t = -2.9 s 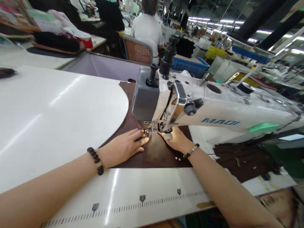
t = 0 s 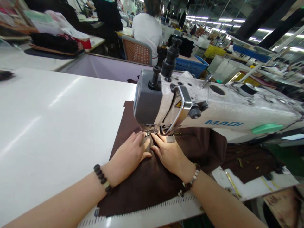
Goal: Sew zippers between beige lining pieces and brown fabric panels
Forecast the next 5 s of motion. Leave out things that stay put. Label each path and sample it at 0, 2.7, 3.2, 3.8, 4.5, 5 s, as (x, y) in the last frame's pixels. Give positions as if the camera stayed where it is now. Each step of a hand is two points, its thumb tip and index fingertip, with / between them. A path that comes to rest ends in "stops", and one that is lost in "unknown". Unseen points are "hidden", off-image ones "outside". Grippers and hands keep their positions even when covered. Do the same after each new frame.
beige lining piece: hidden outside hidden (186, 184) (171, 179) (169, 172)
right hand: (152, 145)/(150, 134) outside outside outside/(140, 199) (186, 217)/(182, 212) (181, 193)/(185, 198)

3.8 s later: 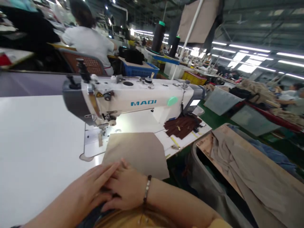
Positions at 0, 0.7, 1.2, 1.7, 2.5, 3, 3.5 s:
beige lining piece: (135, 154) (126, 157) (124, 153) (135, 152) (127, 139) (128, 157) (125, 153)
left hand: (110, 188)/(118, 164) (107, 200)/(104, 183) (99, 176)/(96, 182) (98, 161)/(110, 152) (109, 154)/(109, 141) (104, 153)/(103, 141) (105, 168)/(112, 165)
right hand: (98, 210)/(96, 178) (138, 174)/(137, 174) (136, 163)/(140, 165) (122, 165)/(112, 162) (111, 161)/(104, 148) (107, 159)/(103, 142) (109, 154)/(101, 144)

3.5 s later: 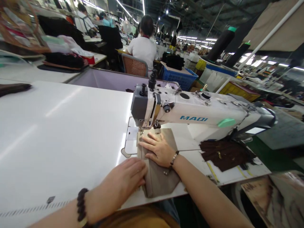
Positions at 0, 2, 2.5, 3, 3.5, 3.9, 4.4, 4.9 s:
beige lining piece: (160, 163) (164, 156) (161, 162) (160, 161) (159, 163) (161, 178) stops
brown zipper with gold pull: hidden (146, 155) (144, 159) (144, 159) (145, 161) (143, 183) (143, 185) (145, 184)
left hand: (145, 175)/(148, 171) (143, 196)/(141, 192) (142, 192)/(140, 198) (139, 193)/(140, 199) (142, 194)/(140, 198) outside (134, 213)/(145, 218) (138, 163)/(141, 156)
right hand: (145, 156)/(140, 143) (143, 188)/(142, 185) (151, 159)/(144, 155) (148, 157)/(144, 157) (144, 151)/(141, 141) (144, 170)/(140, 154) (142, 171)/(138, 156) (145, 169)/(139, 154)

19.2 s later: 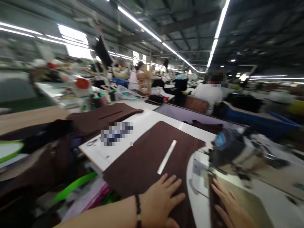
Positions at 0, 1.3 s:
beige lining piece: (240, 206) outside
brown zipper with gold pull: (216, 204) outside
brown fabric panel with pocket slit: (159, 161) (183, 162)
left hand: outside/(189, 196) (219, 199)/(221, 192)
right hand: (216, 203)/(209, 186) (220, 208)/(212, 183)

